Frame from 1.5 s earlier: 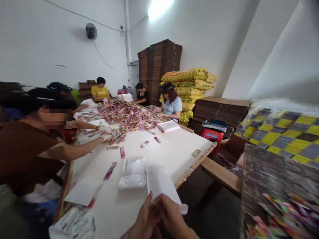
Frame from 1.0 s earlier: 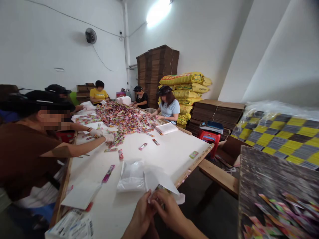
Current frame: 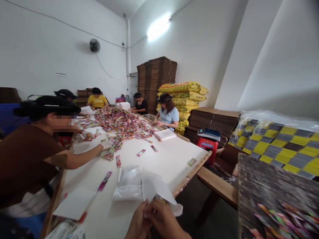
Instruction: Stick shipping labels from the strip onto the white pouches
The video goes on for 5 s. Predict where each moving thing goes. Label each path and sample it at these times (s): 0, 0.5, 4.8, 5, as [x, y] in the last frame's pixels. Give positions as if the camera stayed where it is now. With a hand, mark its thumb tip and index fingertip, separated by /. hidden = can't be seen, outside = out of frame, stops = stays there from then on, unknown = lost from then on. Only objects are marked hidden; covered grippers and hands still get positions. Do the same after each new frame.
strip of shipping labels: [67, 232] [67, 232] outside hidden
white pouch: [159, 192] [159, 193] [160, 189] [160, 185]
right hand: [149, 215]/[147, 217] [150, 219]/[146, 218] [149, 180]/[147, 187] outside

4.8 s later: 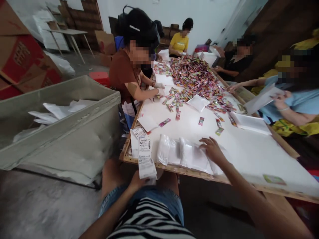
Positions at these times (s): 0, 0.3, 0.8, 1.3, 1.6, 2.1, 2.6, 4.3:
strip of shipping labels: [146, 158] [142, 152] [147, 138] [145, 140] [137, 143] [122, 135] [141, 141] [145, 139]
printed shipping label: hidden hidden hidden hidden hidden [178, 132] [169, 144] [168, 148]
left hand: [150, 170]/[150, 169] [141, 141]/[141, 137] [148, 139]/[147, 135] [138, 107]/[142, 109] [136, 141]/[141, 140] [116, 131]/[118, 125] [140, 139]/[142, 135] [146, 139]/[148, 133]
right hand: [205, 147]/[199, 149] [164, 162]/[159, 155] [158, 112]/[158, 114] [143, 136]/[146, 132] [142, 152]/[139, 151] [175, 135]/[178, 133] [158, 148]/[165, 138] [183, 150]/[188, 141]

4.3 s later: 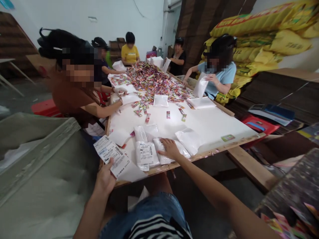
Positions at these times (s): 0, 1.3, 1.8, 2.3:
strip of shipping labels: [115, 159] hidden [118, 168] [116, 174]
white pouch: [147, 133] [147, 133] [147, 133] [149, 124]
right hand: [158, 151]/[160, 141] [187, 130]/[188, 129] [170, 132]/[173, 129] [158, 121]/[161, 126]

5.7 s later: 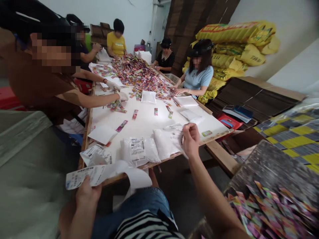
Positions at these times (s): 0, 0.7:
strip of shipping labels: [100, 175] [120, 164]
white pouch: [175, 138] [164, 146]
printed shipping label: [176, 136] [165, 144]
left hand: [95, 174]/[90, 168] [124, 164]/[125, 165]
right hand: [176, 133]/[175, 133] [165, 125]/[165, 126]

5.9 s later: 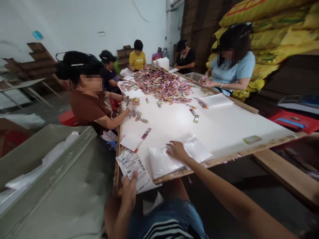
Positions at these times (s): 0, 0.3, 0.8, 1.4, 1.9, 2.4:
strip of shipping labels: [135, 171] [141, 177] [123, 178] [129, 175] [141, 179] [139, 178]
printed shipping label: hidden hidden [168, 152] [162, 159] stops
left hand: [137, 171]/[136, 167] [140, 176]/[142, 171] [116, 179]/[114, 173] [126, 173]/[126, 166] [149, 193]/[147, 183] [139, 181]/[138, 173]
right hand: [166, 150]/[165, 145] [145, 170]/[141, 164] [169, 141]/[169, 143] [155, 163]/[156, 152] [155, 185]/[153, 177] [169, 176]/[169, 180]

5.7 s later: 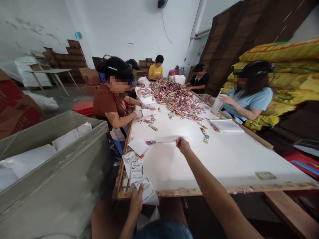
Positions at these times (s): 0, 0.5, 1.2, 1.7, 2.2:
strip of shipping labels: [144, 188] [138, 186] [144, 190] [144, 184] [136, 187]
white pouch: [166, 139] [184, 199] [173, 173] [171, 170] [171, 170]
left hand: [144, 183]/[145, 182] [140, 187]/[137, 178] [143, 192]/[141, 178] [141, 189]/[147, 186] [137, 187]/[138, 181]
right hand: [178, 135]/[176, 138] [174, 177]/[174, 173] [181, 165]/[178, 165] [154, 191]/[149, 185] [153, 198]/[149, 188]

